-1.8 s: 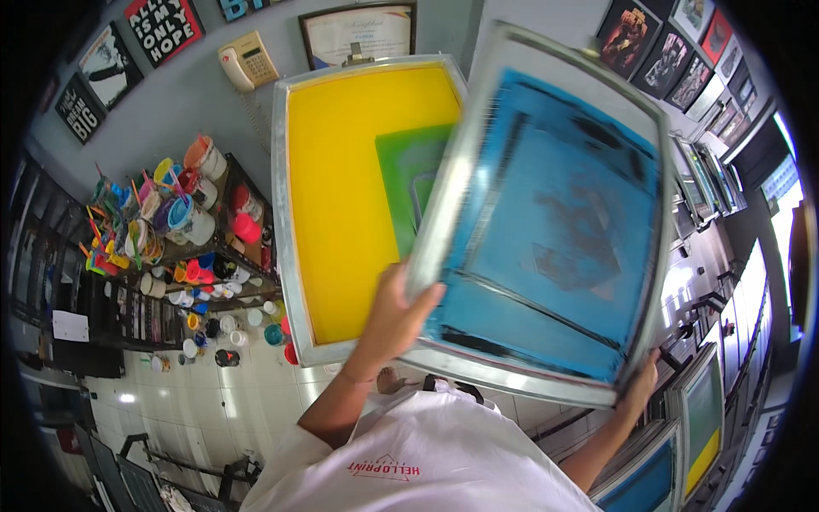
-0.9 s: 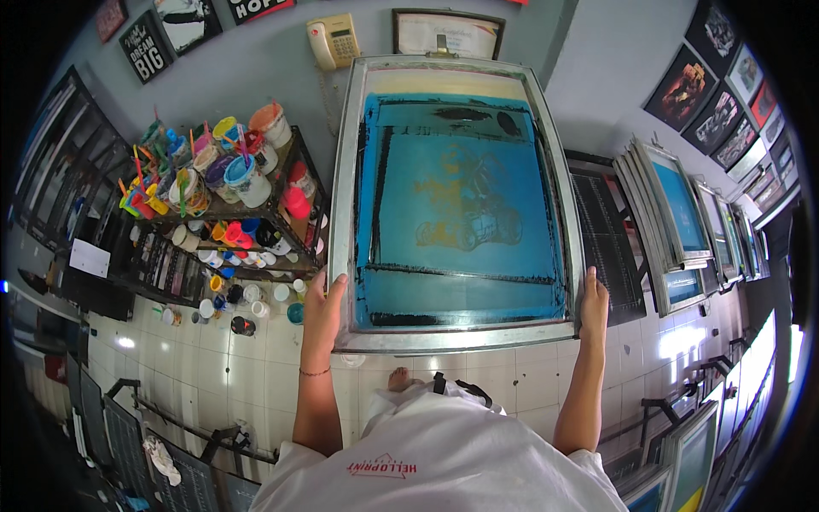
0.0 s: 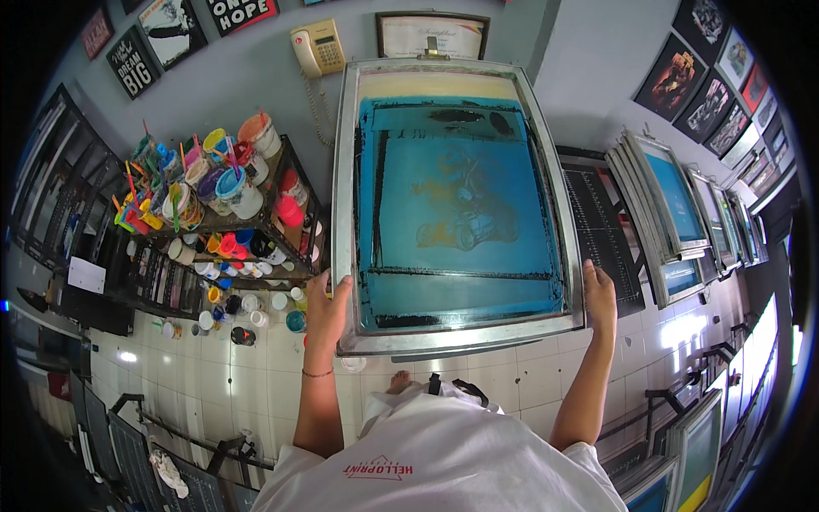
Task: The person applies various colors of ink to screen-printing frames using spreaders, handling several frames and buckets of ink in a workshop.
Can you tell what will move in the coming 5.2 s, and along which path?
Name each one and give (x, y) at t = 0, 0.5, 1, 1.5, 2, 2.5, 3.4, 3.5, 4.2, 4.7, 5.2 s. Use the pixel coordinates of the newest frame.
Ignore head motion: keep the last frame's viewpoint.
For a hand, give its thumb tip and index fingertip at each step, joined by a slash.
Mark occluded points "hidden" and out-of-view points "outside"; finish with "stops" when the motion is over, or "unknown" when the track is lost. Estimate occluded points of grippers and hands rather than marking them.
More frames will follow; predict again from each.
white bucket of black ink: hidden hidden hidden (266, 247) (266, 247) (266, 247) (266, 245) (263, 246) (219, 270) (237, 217) (309, 141)
lime green spatula with black-inked blade: hidden hidden hidden hidden (268, 248) (268, 248) (268, 245) (265, 245) (196, 275) (182, 238) (373, 171)
left hand: (349, 279)/(334, 269) (503, 395)/(560, 398) (510, 442)/(563, 427) (322, 421)/(312, 410) (294, 362)/(290, 359) (296, 300)/(283, 298) (300, 260)/(274, 253) (297, 261)/(275, 254) (262, 294)/(236, 270) (289, 250)/(249, 201) (340, 195)/(293, 152)
right hand: (586, 260)/(581, 273) (601, 272)/(597, 273) (614, 281)/(611, 279) (610, 259)/(602, 246) (317, 374)/(321, 359) (327, 350)/(331, 349) (375, 378)/(380, 378) (368, 374)/(374, 373) (257, 301)/(274, 313) (290, 274)/(310, 277) (466, 235)/(478, 214)

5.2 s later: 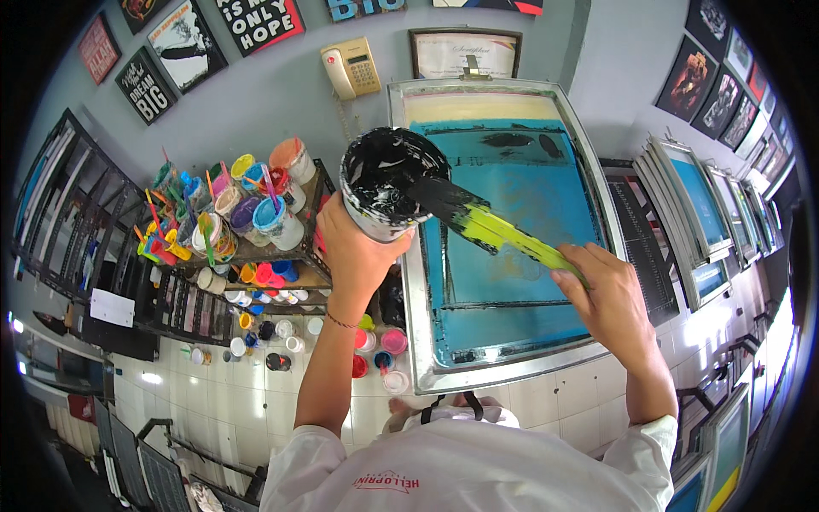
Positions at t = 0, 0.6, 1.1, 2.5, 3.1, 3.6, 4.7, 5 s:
white bucket of black ink: (392, 183) (421, 210) (425, 225) (474, 183) (405, 199) (396, 215) (421, 164) (397, 166)
lime green spatula with black-inked blade: (493, 230) (645, 325) (634, 321) (562, 231) (600, 166) (546, 171) (492, 187) (555, 188)
left hand: (405, 231)/(353, 187) (427, 250)/(368, 215) (430, 272)/(391, 235) (468, 231)/(431, 174) (428, 249)/(378, 212) (433, 258)/(390, 225) (443, 210)/(396, 172) (422, 199)/(378, 182)
right hand: (552, 277)/(559, 254) (668, 369)/(676, 357) (650, 353)/(654, 352) (613, 239)/(603, 278) (614, 201)/(620, 194) (551, 207)/(559, 202) (583, 231)/(567, 200) (608, 226)/(607, 209)

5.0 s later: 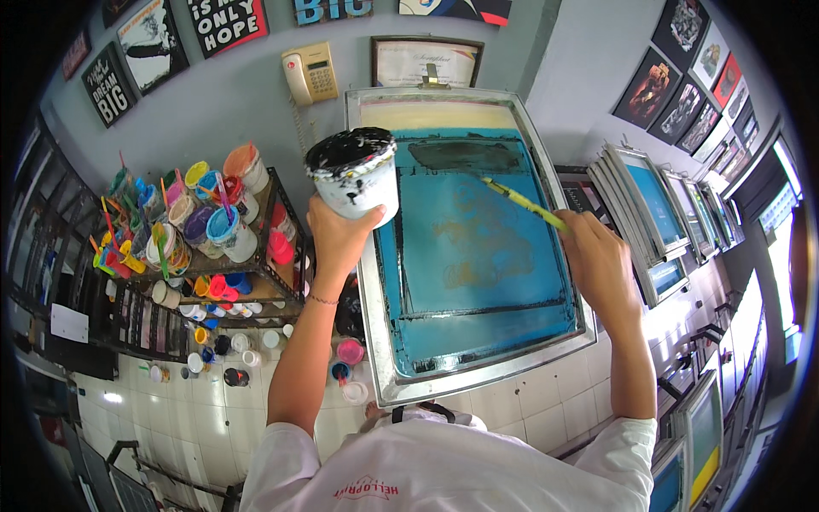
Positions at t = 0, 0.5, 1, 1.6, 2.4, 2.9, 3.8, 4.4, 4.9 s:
white bucket of black ink: (354, 175) (312, 226) (289, 255) (294, 252) (335, 204) (298, 240) (336, 220) (308, 245) (321, 242)
lime green spatula with black-inked blade: (514, 197) (533, 164) (420, 156) (435, 223) (490, 267) (428, 333) (462, 276) (430, 302) (442, 138)
left hand: (377, 208)/(333, 192) (345, 261)/(294, 234) (325, 289)/(276, 265) (330, 287)/(280, 262) (355, 250)/(305, 216) (327, 281)/(278, 248) (358, 267)/(296, 228) (339, 291)/(280, 255) (350, 290)/(287, 249)
right hand: (566, 232)/(565, 216) (536, 190)/(537, 197) (446, 184)/(453, 197) (476, 240)/(488, 255) (561, 309)/(565, 283) (458, 375)/(471, 370) (537, 293)/(520, 329) (456, 336)/(470, 332) (491, 149)/(497, 155)

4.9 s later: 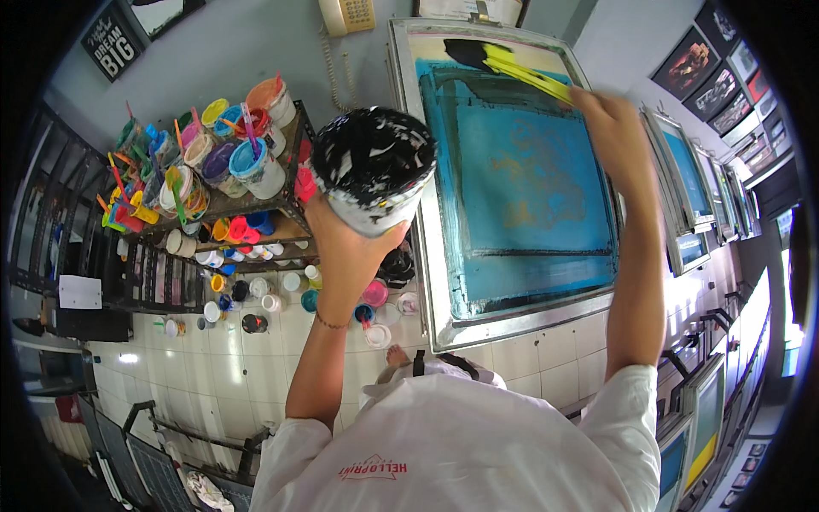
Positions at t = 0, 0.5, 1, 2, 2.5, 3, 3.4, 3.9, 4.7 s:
white bucket of black ink: (372, 169) (419, 148) (383, 169) (461, 176) (380, 143) (352, 193) (337, 214) (350, 197) (387, 213)
lime green spatula with black-inked blade: (514, 69) (599, 238) (648, 268) (617, 192) (644, 263) (627, 235) (589, 85) (609, 286) (556, 173)
left hand: (403, 223)/(331, 176) (440, 206)/(381, 154) (420, 220)/(363, 181) (456, 241)/(408, 171) (411, 195)/(353, 149) (384, 240)/(322, 211) (372, 263)/(310, 236) (387, 247)/(323, 217) (406, 269)/(344, 220)
right hand: (570, 86)/(568, 95) (665, 261)/(649, 282) (689, 282)/(688, 268) (697, 244)/(701, 217) (688, 300)/(691, 284) (652, 265)/(654, 264) (617, 98)/(623, 100) (661, 286)/(654, 272) (663, 191)/(651, 160)

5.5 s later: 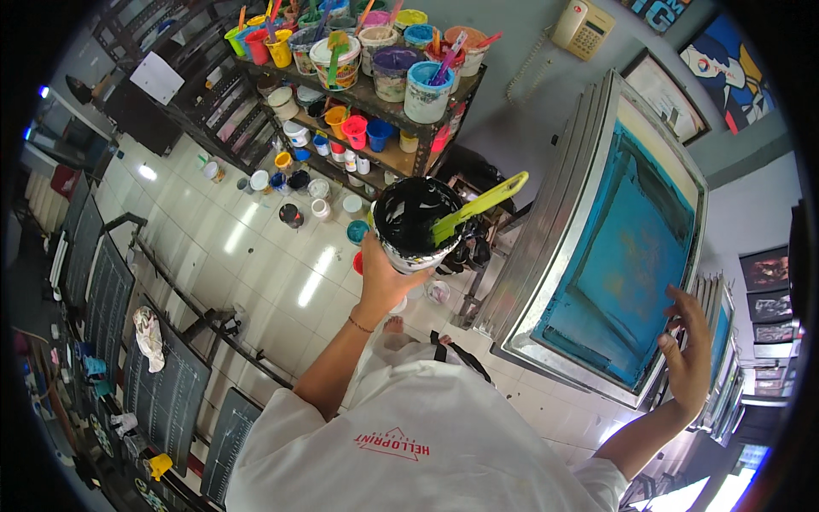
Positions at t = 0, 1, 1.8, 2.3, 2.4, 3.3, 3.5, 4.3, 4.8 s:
blue mesh screen-printing frame with black ink stains: (627, 250) (627, 250) (627, 250) (627, 250) (627, 250) (627, 258) (630, 248) (177, 425) outside
white bucket of black ink: (416, 224) (382, 202) (395, 155) stops
lime green spatula with black-inked blade: (476, 209) (412, 188) (419, 162) (418, 162) (414, 161) hidden hidden hidden hidden
left hand: (427, 269)/(396, 225) (400, 237)/(372, 214) (411, 184)/(385, 165) (406, 184)/(377, 167) (399, 189)/(375, 180) (569, 257)/(536, 242) (567, 256)/(536, 243) (239, 464)/(247, 450) outside/(385, 511)
right hand: (656, 339)/(672, 291) (644, 420)/(648, 408) (671, 388)/(675, 389) (674, 390)/(677, 388) (676, 395)/(680, 390) (668, 308)/(662, 307) (671, 282)/(665, 279) (314, 184)/(317, 178) (216, 417)/(229, 409)

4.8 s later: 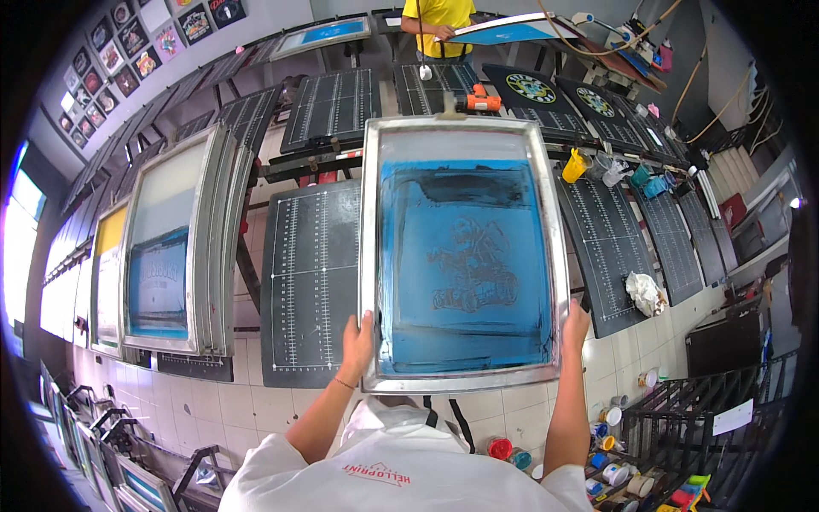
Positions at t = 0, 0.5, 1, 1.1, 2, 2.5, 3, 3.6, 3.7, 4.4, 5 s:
blue mesh screen-printing frame with black ink stains: (463, 251) (474, 256) (459, 255) (457, 253) (514, 273) (514, 273) (514, 273) (514, 273) (514, 273) (514, 273) hidden
left hand: (367, 310)/(368, 318) (406, 317)/(393, 331) (388, 319)/(370, 328) (384, 318)/(368, 327) (535, 382)/(533, 378) outside outside (463, 386)/(453, 375) (466, 386)/(456, 375) (535, 418)/(526, 410) (614, 500)/(619, 494)
right hand: (574, 300)/(564, 312) (570, 284)/(565, 294) (550, 283)/(548, 290) (548, 282)/(545, 289) (568, 473)/(568, 472) outside outside outside outside outside outside

